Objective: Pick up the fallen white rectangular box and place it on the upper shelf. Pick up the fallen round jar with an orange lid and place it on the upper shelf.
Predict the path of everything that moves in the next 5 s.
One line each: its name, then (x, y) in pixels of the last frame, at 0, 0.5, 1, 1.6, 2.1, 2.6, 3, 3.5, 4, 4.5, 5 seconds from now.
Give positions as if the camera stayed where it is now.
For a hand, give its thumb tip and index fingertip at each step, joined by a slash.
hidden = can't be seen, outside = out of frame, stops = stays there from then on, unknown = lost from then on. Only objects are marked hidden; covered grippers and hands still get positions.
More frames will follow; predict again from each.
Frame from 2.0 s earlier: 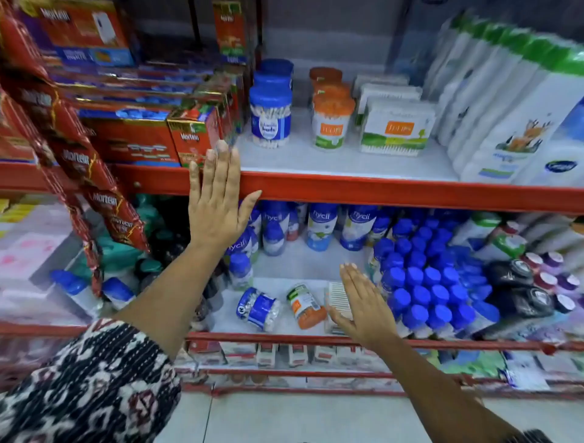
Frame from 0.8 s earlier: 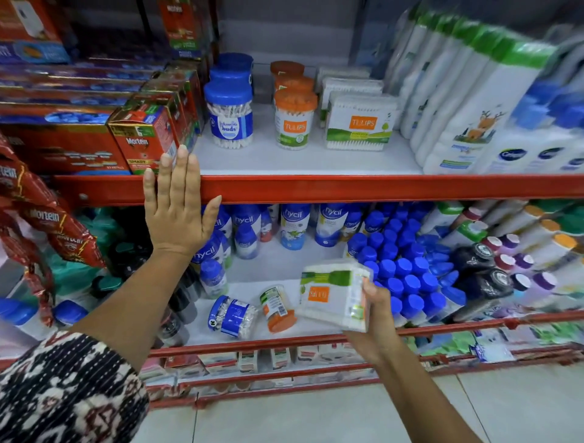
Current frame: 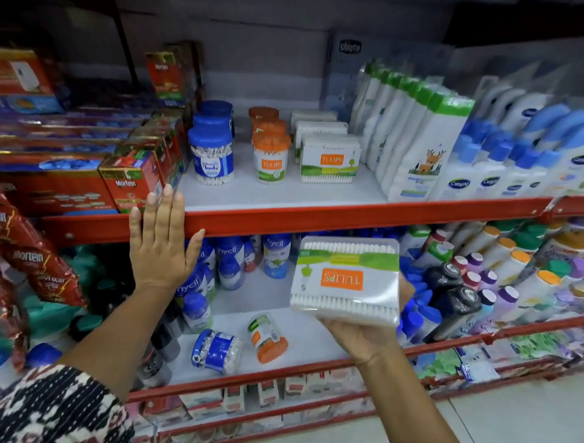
white rectangular Tulips cotton bud box: (346, 279) (348, 161) (340, 171) stops
round Tulips jar with orange lid: (267, 338) (267, 338) (267, 338) (267, 338) (266, 330) (274, 288) (306, 265) (265, 162) (263, 175) stops
right hand: (375, 265)/(318, 250) (322, 149)/(386, 138) (309, 165)/(387, 152) (281, 284)/(309, 257) (254, 355)/(278, 319) (285, 289)/(282, 266) (327, 250)/(305, 248) (257, 139)/(284, 123) (241, 162)/(275, 147) (246, 178)/(282, 161) (212, 347)/(220, 315)

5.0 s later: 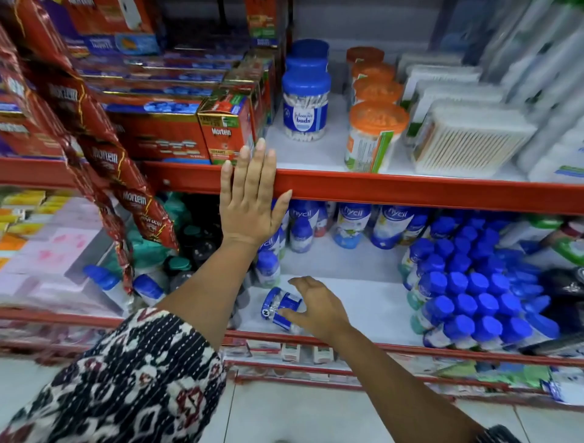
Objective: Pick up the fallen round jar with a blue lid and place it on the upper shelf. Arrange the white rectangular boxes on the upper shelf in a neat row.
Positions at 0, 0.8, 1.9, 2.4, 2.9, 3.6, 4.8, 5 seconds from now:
round Johnson's buds jar with blue lid: (285, 310) (320, 291) (344, 99) (297, 123) (295, 127) (299, 132) stops
left hand: (284, 186)/(266, 148) (283, 185)/(266, 148) (286, 186)/(258, 145) (282, 187)/(239, 141) (271, 165)/(213, 118) (272, 167)/(220, 121) stops
right hand: (282, 310)/(290, 280) (324, 283)/(317, 287) (329, 99)/(366, 65) (272, 134)/(315, 103) (264, 80)/(300, 56) (271, 127)/(292, 91) (348, 126)/(378, 98) (348, 126)/(369, 92)

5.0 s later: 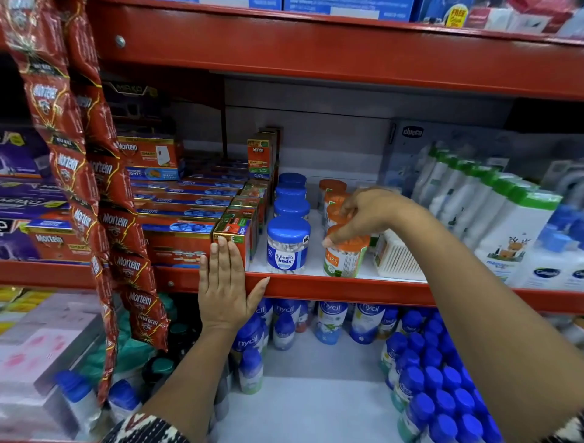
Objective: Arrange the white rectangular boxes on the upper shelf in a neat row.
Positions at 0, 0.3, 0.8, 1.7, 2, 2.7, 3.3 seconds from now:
white rectangular Tulips cotton bud box: (400, 256) (400, 256) (400, 256) (454, 265) (468, 264) outside (520, 258)
left hand: (264, 273)/(228, 240) (264, 273)/(228, 240) (263, 273)/(228, 240) (392, 268)/(384, 235) (406, 250)/(401, 243) (412, 270)/(406, 261) (410, 269)/(417, 237)
right hand: (325, 245)/(338, 219) (338, 247)/(332, 215) (347, 254)/(325, 224) (431, 237)/(447, 227) (433, 235)/(446, 232) (460, 287)/(491, 267) (440, 257)/(467, 222)

